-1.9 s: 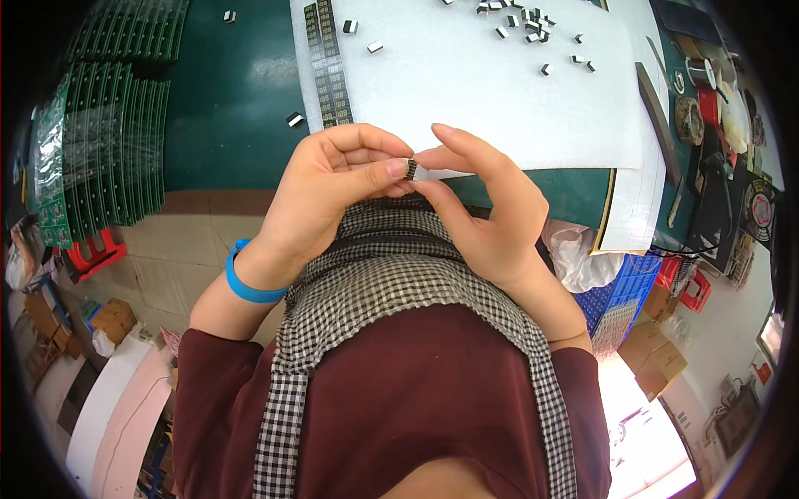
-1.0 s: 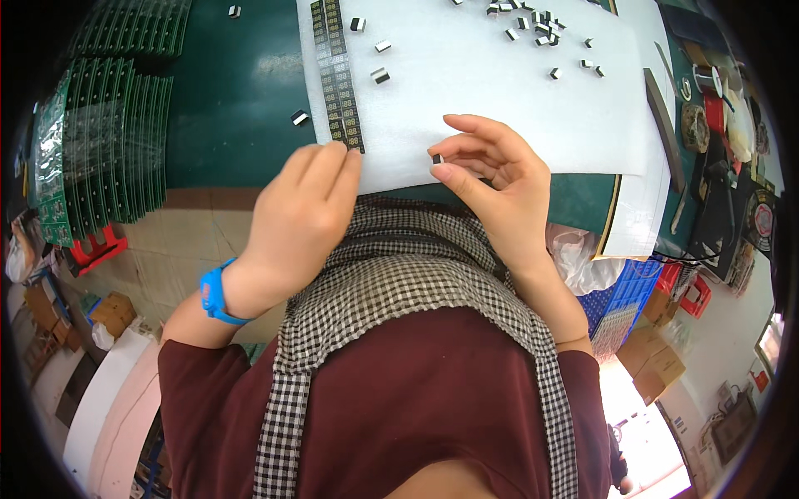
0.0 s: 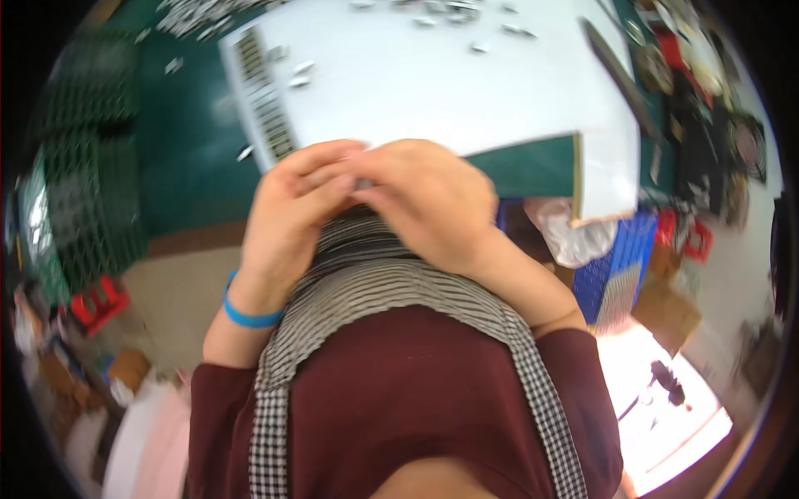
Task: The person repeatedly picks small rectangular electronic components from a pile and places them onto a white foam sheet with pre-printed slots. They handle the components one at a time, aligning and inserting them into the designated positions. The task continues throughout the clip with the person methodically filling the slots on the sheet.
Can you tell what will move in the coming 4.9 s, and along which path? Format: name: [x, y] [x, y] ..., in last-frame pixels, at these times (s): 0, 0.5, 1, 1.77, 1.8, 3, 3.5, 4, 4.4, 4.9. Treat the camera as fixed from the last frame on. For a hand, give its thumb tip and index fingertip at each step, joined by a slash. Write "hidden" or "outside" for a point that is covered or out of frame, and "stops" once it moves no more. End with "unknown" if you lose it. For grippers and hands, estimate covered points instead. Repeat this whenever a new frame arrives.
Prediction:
white-backed black foam strip: hidden hidden hidden [580, 190] [580, 188] [578, 189] [600, 217] [445, 138] [412, 120] [390, 139]
left hand: [347, 174]/[355, 144] [534, 60]/[566, 39] [605, 169]/[619, 168] [608, 174]/[619, 171] [609, 175]/[620, 172] [608, 176]/[620, 171] [627, 146]/[641, 139] [290, 175]/[288, 154] [292, 183]/[303, 151] [307, 143]/[325, 130]
right hand: [369, 188]/[358, 159] [613, 226]/[600, 216] [612, 192]/[599, 185] [608, 197]/[594, 190] [610, 196]/[595, 190] [603, 197]/[595, 179] [623, 212]/[617, 199] [458, 93]/[419, 106] [417, 86]/[388, 95] [371, 149]/[367, 123]

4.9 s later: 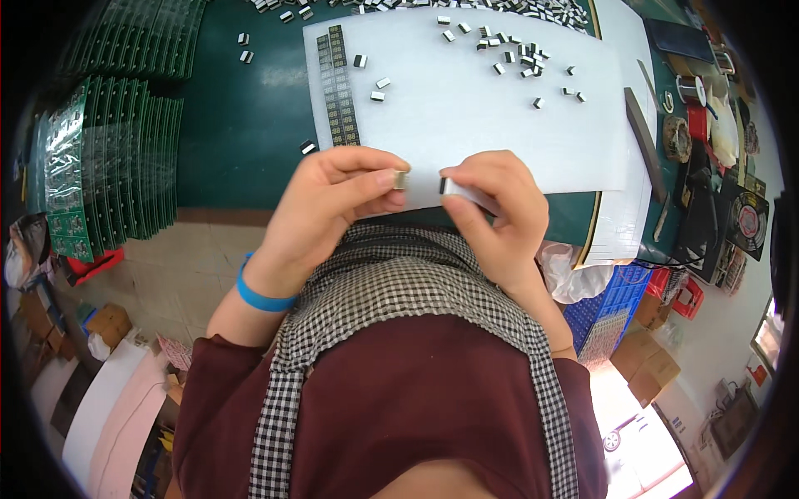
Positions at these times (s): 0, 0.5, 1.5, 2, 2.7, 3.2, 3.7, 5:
white-backed black foam strip: [467, 193] [446, 190] [475, 199] [472, 169] [456, 204] [450, 207] [433, 221] [426, 197]
small black-and-white component: [399, 181] [420, 184] hidden hidden hidden hidden hidden hidden
small black-and-white component: hidden hidden hidden hidden [419, 201] [418, 203] [407, 217] hidden
left hand: [386, 176]/[402, 164] [407, 175]/[419, 170] [339, 198]/[346, 180] [359, 184]/[357, 169] [402, 195]/[420, 182] [403, 198]/[419, 186] [397, 223]/[416, 207] [375, 187]/[389, 176]
right hand: [445, 196]/[451, 174] [430, 195]/[437, 173] [468, 165]/[446, 168] [474, 149]/[458, 143] [441, 213]/[444, 189] [433, 213]/[440, 192] [426, 226]/[424, 210] [414, 205]/[416, 182]

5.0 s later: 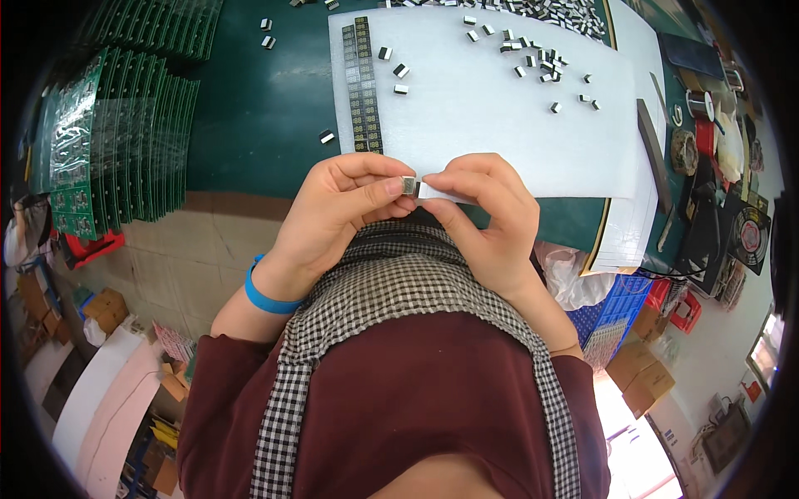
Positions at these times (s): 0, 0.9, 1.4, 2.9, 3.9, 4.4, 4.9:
white-backed black foam strip: [443, 195] [449, 202] [429, 211] [454, 194] [450, 198] [461, 195] [451, 205]
small black-and-white component: [409, 186] [417, 192] [412, 201] [260, 126] stops
small black-and-white component: hidden hidden hidden [426, 187] [387, 175] [429, 186] [417, 198]
left hand: [393, 181]/[407, 170] [399, 184]/[414, 177] [403, 206]/[413, 190] [414, 187]/[427, 179] [366, 168]/[390, 155] [412, 183]/[425, 171] [402, 201]/[406, 191]
right hand: [431, 202]/[436, 178] [434, 205]/[440, 184] [429, 211]/[426, 195] [436, 202]/[444, 181] [420, 201]/[425, 170] [434, 203]/[441, 176] [427, 213]/[431, 190]

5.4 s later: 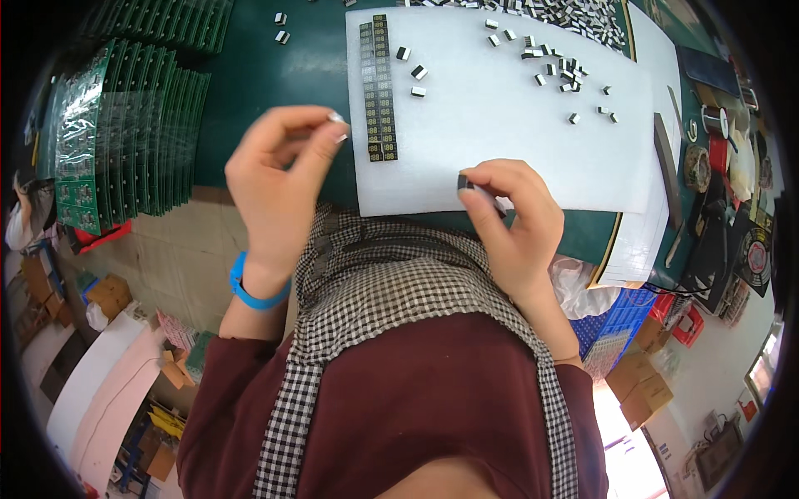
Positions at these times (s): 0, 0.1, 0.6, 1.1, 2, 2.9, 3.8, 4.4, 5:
white-backed black foam strip: [477, 191] [480, 181] [471, 182] [479, 194] [445, 204] [478, 186] [458, 202] [465, 178] [472, 192]
small black-and-white component: [336, 119] [299, 93] [264, 62] stops
small black-and-white component: hidden hidden hidden [378, 160] [427, 198] [421, 179] [443, 192] [262, 24] [262, 24]
left hand: [337, 128]/[329, 112] [309, 108]/[300, 87] [355, 155]/[370, 133] [374, 175]/[378, 150] [415, 190]/[429, 183] [407, 180]/[418, 165] [438, 198]/[447, 183] [379, 172]/[387, 150] [429, 182]/[443, 167]
right hand: [460, 194]/[470, 176] [472, 188]/[477, 171] [465, 190]/[466, 176] [458, 194]/[464, 176] [439, 205]/[443, 188] [469, 196]/[464, 166] [456, 210]/[459, 192] [467, 184]/[457, 167] [459, 204]/[469, 178]

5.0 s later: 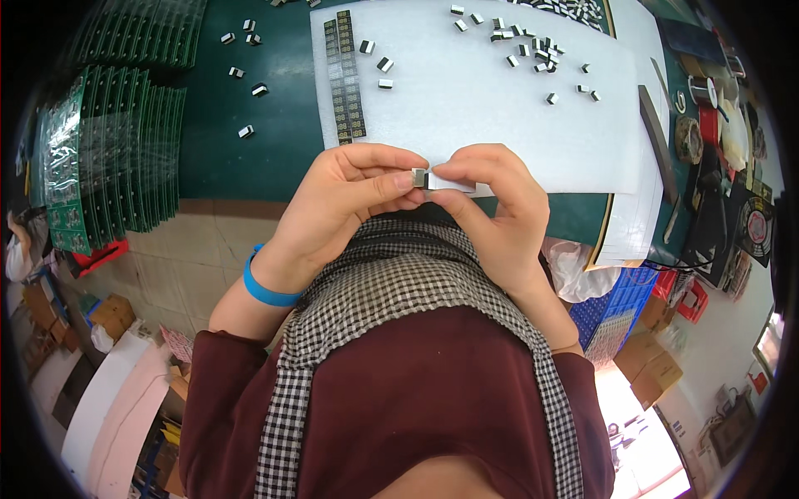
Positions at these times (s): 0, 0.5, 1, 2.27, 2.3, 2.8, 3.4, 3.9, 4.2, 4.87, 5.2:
white-backed black foam strip: [449, 182] [453, 185] [433, 207] [449, 191] [447, 188] [451, 176] [455, 176] [446, 182] [445, 176] [442, 165] [443, 158]
small black-and-white component: [419, 178] [429, 182] [413, 194] hidden hidden hidden hidden hidden hidden hidden hidden
small black-and-white component: hidden hidden hidden [426, 188] [424, 185] [295, 112] [256, 118] stops
small black-and-white component: hidden hidden hidden hidden hidden hidden [379, 150] [424, 181] hidden hidden hidden
left hand: [404, 176]/[419, 160] [415, 178]/[431, 166] [400, 204]/[421, 191] [414, 183]/[424, 173] [415, 183]/[424, 171] [300, 126]/[306, 102] [368, 163]/[371, 141] [413, 177]/[429, 167] [410, 187]/[423, 173] [340, 166]/[358, 137] [343, 141]/[340, 121]
right hand: [438, 196]/[445, 168] [440, 195]/[450, 172] [426, 212]/[426, 192] [434, 202]/[438, 165] [435, 202]/[436, 166] [451, 177]/[445, 170] [450, 184]/[454, 150] [437, 191]/[448, 151] [434, 191]/[424, 167] [445, 172]/[440, 148] [443, 170]/[442, 151]

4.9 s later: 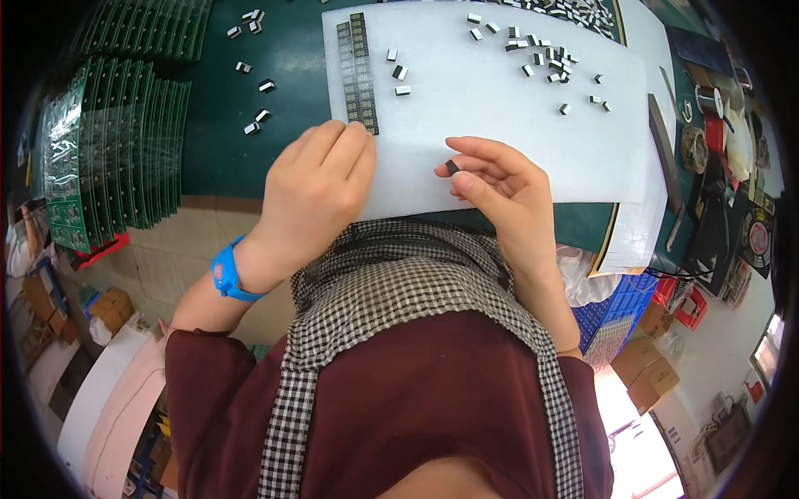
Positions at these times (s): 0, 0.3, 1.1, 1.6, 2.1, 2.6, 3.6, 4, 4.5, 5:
white-backed black foam strip: [453, 168] [454, 161] [455, 164] [456, 166] [447, 172] [439, 187] [445, 178] [459, 165] [453, 160] [443, 178]
small black-and-white component: hidden [356, 131] [424, 187] hidden hidden hidden hidden hidden hidden hidden
small black-and-white component: hidden hidden hidden hidden [408, 180] [425, 185] [431, 176] [278, 68] hidden hidden
small black-and-white component: hidden hidden hidden hidden hidden hidden hidden hidden [382, 129] [427, 176]
left hand: [348, 166]/[367, 137] [352, 140]/[350, 120] [418, 193]/[426, 182] [355, 149]/[366, 122] [396, 173]/[405, 161] [411, 175]/[425, 167] [424, 181]/[433, 153] [293, 110]/[305, 77] [381, 146]/[387, 120] [417, 167]/[430, 159]
right hand: [456, 176]/[451, 151] [453, 174]/[453, 154] [440, 201]/[442, 194] [453, 179]/[454, 158] [451, 184]/[455, 156] [442, 193]/[446, 175] [441, 186]/[446, 164] [455, 175]/[457, 150] [454, 174]/[455, 146] [446, 186]/[447, 146]

